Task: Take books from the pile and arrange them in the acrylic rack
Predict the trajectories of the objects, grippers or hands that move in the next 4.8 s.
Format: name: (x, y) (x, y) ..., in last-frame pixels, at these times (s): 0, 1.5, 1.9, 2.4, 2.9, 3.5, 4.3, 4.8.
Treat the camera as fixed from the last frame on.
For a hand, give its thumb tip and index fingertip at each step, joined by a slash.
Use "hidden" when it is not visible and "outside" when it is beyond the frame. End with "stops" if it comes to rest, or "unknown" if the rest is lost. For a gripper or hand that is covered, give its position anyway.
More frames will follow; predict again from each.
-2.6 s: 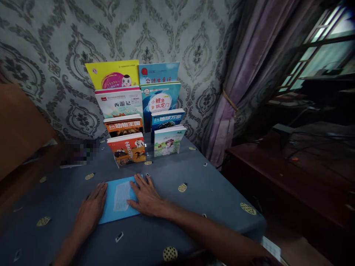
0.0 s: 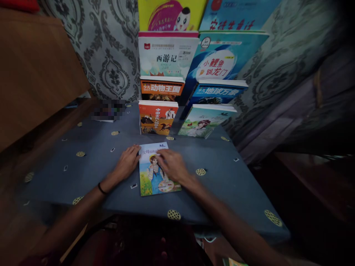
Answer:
left hand: (139, 154)/(142, 148) (139, 156)/(141, 151) (139, 156)/(141, 150) (136, 159)/(141, 154) (138, 172)/(144, 168) (148, 188)/(152, 183) (171, 200)/(179, 190) (138, 175)/(145, 163)
right hand: (156, 156)/(154, 154) (159, 150)/(158, 144) (165, 151)/(161, 146) (165, 153)/(161, 147) (166, 152)/(161, 146) (167, 148)/(163, 144) (171, 144)/(165, 142) (137, 215)/(137, 183)

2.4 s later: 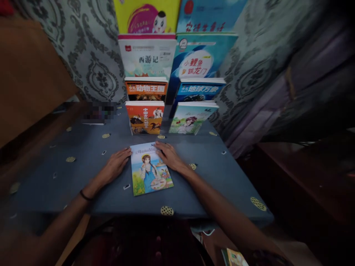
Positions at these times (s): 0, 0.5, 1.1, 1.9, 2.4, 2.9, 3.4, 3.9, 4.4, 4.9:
left hand: (127, 160)/(132, 155) (129, 174)/(135, 169) (139, 187)/(144, 183) (162, 197)/(170, 187) (130, 176)/(136, 164) (133, 175)/(137, 164) (133, 175)/(135, 165) (133, 174)/(136, 165) stops
right hand: (156, 152)/(152, 147) (156, 151)/(152, 146) (157, 147)/(154, 144) (160, 143)/(155, 142) (129, 215)/(128, 184) (154, 209)/(151, 182) (141, 192)/(139, 171) (124, 162)/(127, 150) (145, 154)/(150, 143) (149, 173)/(152, 157)

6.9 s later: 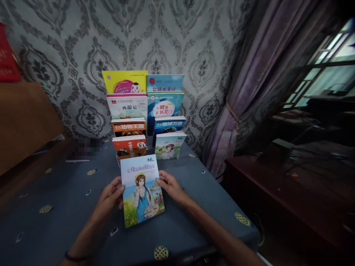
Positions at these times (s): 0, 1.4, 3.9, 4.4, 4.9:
light blue book with girl on cover: (142, 190) (173, 143) (170, 146) stops
left hand: (129, 185)/(130, 178) (160, 144)/(161, 141) (158, 154)/(156, 148) (157, 151)/(156, 147) (155, 155)/(157, 150)
right hand: (156, 180)/(152, 178) (181, 142)/(179, 140) (179, 147)/(178, 138) stops

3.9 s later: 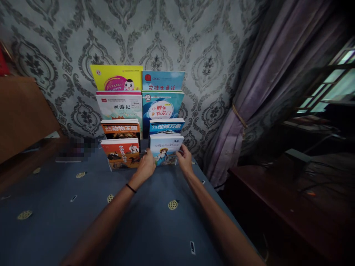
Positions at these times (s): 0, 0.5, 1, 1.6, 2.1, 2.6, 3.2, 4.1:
dark blue military book: (76, 151) (76, 151) (76, 151) (76, 151) (76, 151) (76, 151) (73, 153) (71, 166)
left hand: (152, 159)/(151, 152) (150, 156)/(150, 151) (149, 160)/(151, 155) (154, 157)/(149, 141) (152, 161)/(150, 146) (97, 181)/(104, 182) (82, 163)/(79, 156) (73, 175)/(77, 174)
right hand: (175, 152)/(175, 142) (176, 151)/(174, 142) (176, 152)/(174, 144) (161, 142)/(156, 135) (158, 142)/(154, 136) (147, 168)/(138, 163) (118, 201)/(108, 202) (118, 202)/(109, 203)

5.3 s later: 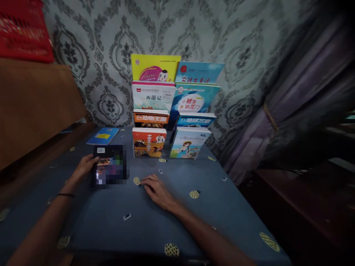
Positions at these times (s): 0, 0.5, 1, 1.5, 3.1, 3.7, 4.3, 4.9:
dark blue military book: (110, 166) (116, 165) (140, 189) (140, 201) stops
left hand: (102, 153)/(99, 155) (108, 159)/(112, 159) (117, 196)/(129, 193) (121, 193)/(128, 188) (119, 187)/(130, 177) (126, 182)/(130, 175) (126, 180)/(129, 173) (120, 186)/(121, 171)
right hand: (145, 186)/(139, 185) (142, 169)/(136, 173) (149, 177)/(147, 177) (144, 187)/(142, 184) (186, 140)/(181, 131) (171, 153)/(167, 143) (138, 186)/(137, 174) (141, 185)/(142, 173)

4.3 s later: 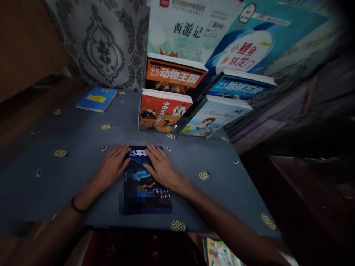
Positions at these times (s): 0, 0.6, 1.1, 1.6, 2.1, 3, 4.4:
left hand: (129, 157)/(132, 149) (123, 165)/(123, 146) (127, 165)/(128, 150) (128, 165)/(129, 152) (130, 164)/(136, 153) (161, 196)/(170, 189) (134, 167)/(137, 157)
right hand: (143, 164)/(142, 150) (147, 163)/(147, 149) (141, 159)/(139, 149) (138, 160)/(134, 148) (164, 148)/(156, 141) (160, 155)/(154, 145) (165, 173)/(170, 155)

